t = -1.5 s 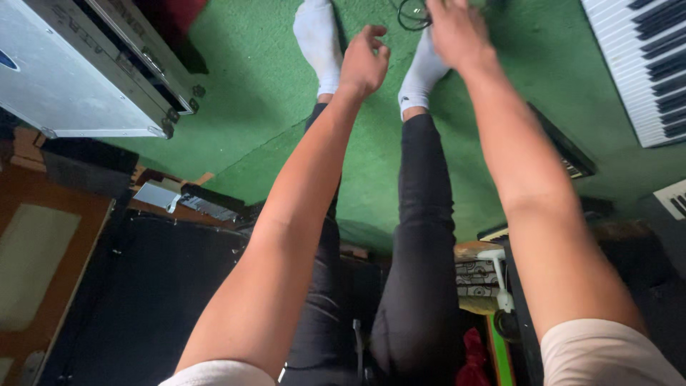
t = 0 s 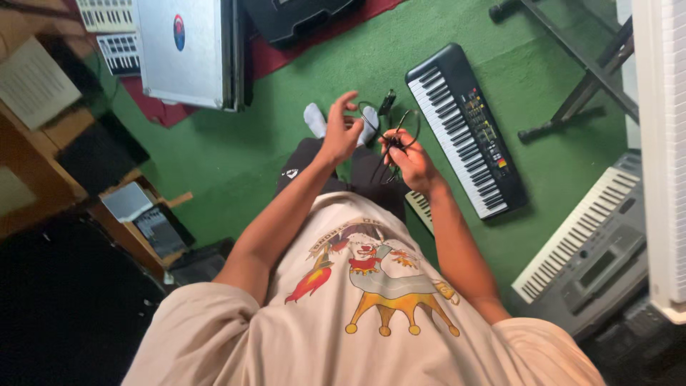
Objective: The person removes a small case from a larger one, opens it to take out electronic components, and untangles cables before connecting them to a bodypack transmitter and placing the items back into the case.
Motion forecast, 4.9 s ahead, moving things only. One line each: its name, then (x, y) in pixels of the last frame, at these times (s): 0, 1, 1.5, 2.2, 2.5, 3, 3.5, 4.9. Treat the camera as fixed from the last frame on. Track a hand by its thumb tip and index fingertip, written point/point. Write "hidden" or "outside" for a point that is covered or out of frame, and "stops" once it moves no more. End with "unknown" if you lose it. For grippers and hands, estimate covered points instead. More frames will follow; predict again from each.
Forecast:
black headset microphone with cable: (394, 142) (389, 203) (365, 215) (360, 196) (382, 180) (367, 169) (333, 184) (368, 178)
left hand: (359, 123)/(353, 92) (333, 180)/(337, 175) (339, 221)/(340, 210) (336, 203)/(335, 188) (337, 182)/(348, 177) (340, 170)/(343, 169) (324, 186)/(302, 182) (297, 168)/(308, 176)
right hand: (391, 148)/(383, 140) (391, 207)/(387, 197) (364, 206)/(360, 193) (340, 208)/(337, 206) (365, 169)/(360, 166) (352, 175)/(344, 147) (331, 189)/(325, 177) (347, 184)/(353, 188)

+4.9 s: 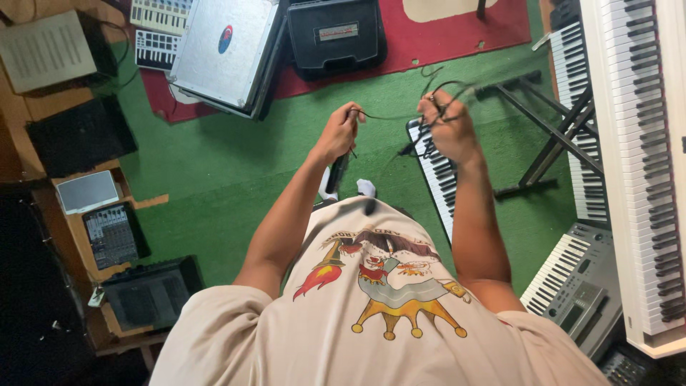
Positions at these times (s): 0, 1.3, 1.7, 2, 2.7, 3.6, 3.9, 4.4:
black headset microphone with cable: (431, 112) (306, 218) (233, 324) outside outside outside outside outside
black bodypack transmitter: (337, 172) (310, 293) outside outside outside outside outside outside
left hand: (357, 108)/(364, 119) (257, 248)/(265, 240) (229, 369)/(233, 361) outside outside outside outside outside
right hand: (421, 101)/(421, 112) (311, 210)/(298, 211) (220, 322)/(215, 321) outside outside outside outside outside

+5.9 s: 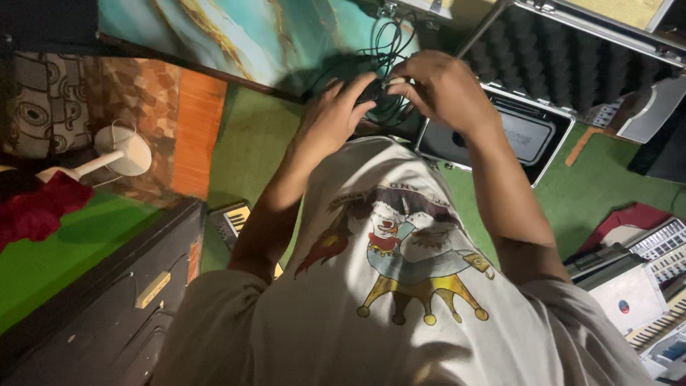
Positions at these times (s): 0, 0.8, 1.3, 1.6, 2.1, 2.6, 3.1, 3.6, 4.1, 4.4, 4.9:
black bodypack transmitter: (370, 94) (367, 109) (379, 102) (380, 102) (387, 108) (388, 111) (391, 111) (394, 111) (396, 113) (401, 116) (410, 119)
left hand: (371, 104)/(370, 73) (363, 119)/(360, 92) (384, 108)/(377, 87) (389, 103)/(387, 86) (398, 107)/(393, 97) (401, 103)/(393, 98) (401, 108)/(398, 90) (402, 109)/(398, 91) (408, 107)/(405, 94) (414, 111)/(411, 102) (423, 116)/(416, 103)
right hand: (388, 92)/(394, 75) (385, 96)/(389, 87) (393, 105)/(399, 96) (400, 104)/(411, 102) (406, 114)/(418, 112) (417, 112)/(416, 96) (422, 106)/(428, 108) (413, 113)/(426, 106) (416, 112)/(428, 104) (423, 119)/(435, 110) (431, 121)/(444, 111)

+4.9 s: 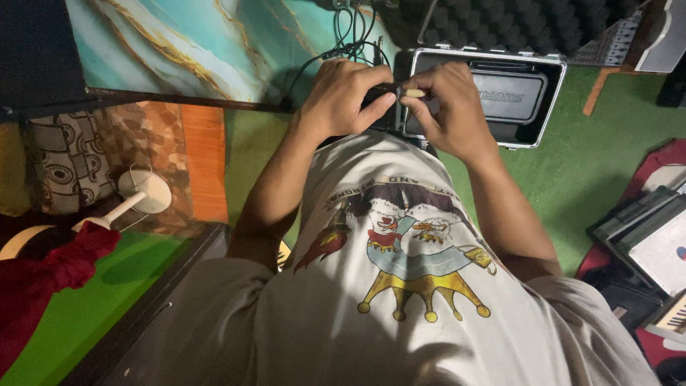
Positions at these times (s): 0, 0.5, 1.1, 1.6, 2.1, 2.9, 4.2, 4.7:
black headset microphone with cable: (352, 41) (351, 43) (347, 41) (349, 39) (345, 41) (335, 39) (357, 83) (357, 73)
black bodypack transmitter: (382, 105) (381, 107) (373, 109) (363, 86) (382, 83) (358, 68) (313, 7) outside
left hand: (393, 99)/(385, 87) (388, 107)/(377, 94) (382, 108)/(368, 101) (363, 75)/(359, 75) (375, 93)/(364, 66) (387, 91)/(364, 57) (329, 12)/outside (322, 5)/outside
right hand: (402, 102)/(413, 90) (395, 110)/(409, 110) (390, 107)/(401, 122) (403, 79)/(401, 63) (370, 106)/(393, 54) (383, 133)/(383, 77) (369, 90)/(386, 19) (377, 81)/(370, 96)

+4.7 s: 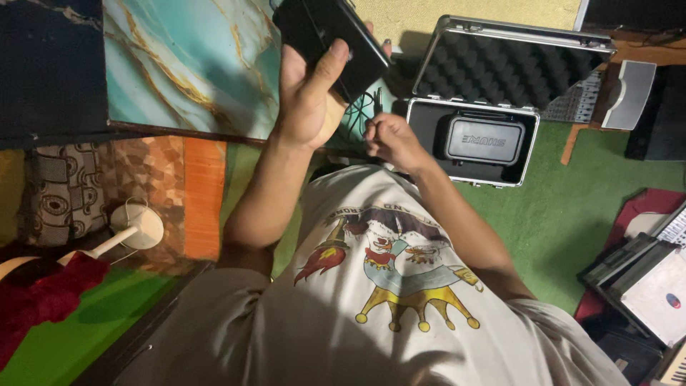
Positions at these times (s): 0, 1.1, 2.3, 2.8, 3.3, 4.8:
black headset microphone with cable: (362, 113) (359, 122) (376, 116) (365, 123) (369, 102) (373, 96)
black bodypack transmitter: (332, 45) (382, 86) (371, 105) (380, 111) (357, 112) (353, 113)
left hand: (340, 55)/(335, 18) (367, 81)/(366, 60) (371, 105)/(358, 87) (367, 107)/(362, 93) (363, 112)/(348, 95) (360, 111)/(345, 92)
right hand: (378, 122)/(371, 135) (386, 114)/(386, 116) (395, 114)/(397, 117) (383, 124)/(378, 110) (374, 106)/(379, 101) (397, 113)/(399, 100)

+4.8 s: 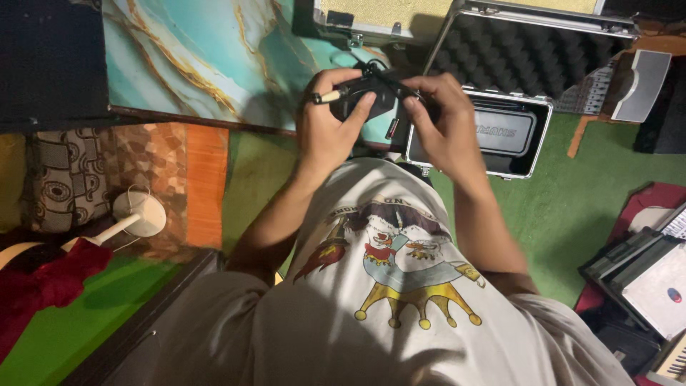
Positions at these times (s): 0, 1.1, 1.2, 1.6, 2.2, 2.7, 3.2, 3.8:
black headset microphone with cable: (384, 84) (496, 89) (499, 90) (536, 139) (476, 136) (446, 121) (456, 91) (485, 92)
black bodypack transmitter: (362, 101) (498, 132) (500, 134) (539, 155) (489, 140) (459, 121) (438, 116) (451, 112)
left hand: (370, 99)/(355, 79) (423, 147)/(417, 111) (422, 140)/(406, 95) (391, 150)/(390, 148) (434, 127)/(430, 95) (415, 105)/(431, 85) (437, 124)/(430, 82) (445, 118)/(463, 76)
right hand: (408, 102)/(411, 88) (524, 136)/(511, 117) (524, 140)/(506, 127) (550, 163)/(534, 155) (493, 146)/(481, 139) (463, 142)/(469, 131) (444, 147)/(450, 149) (520, 88)/(535, 71)

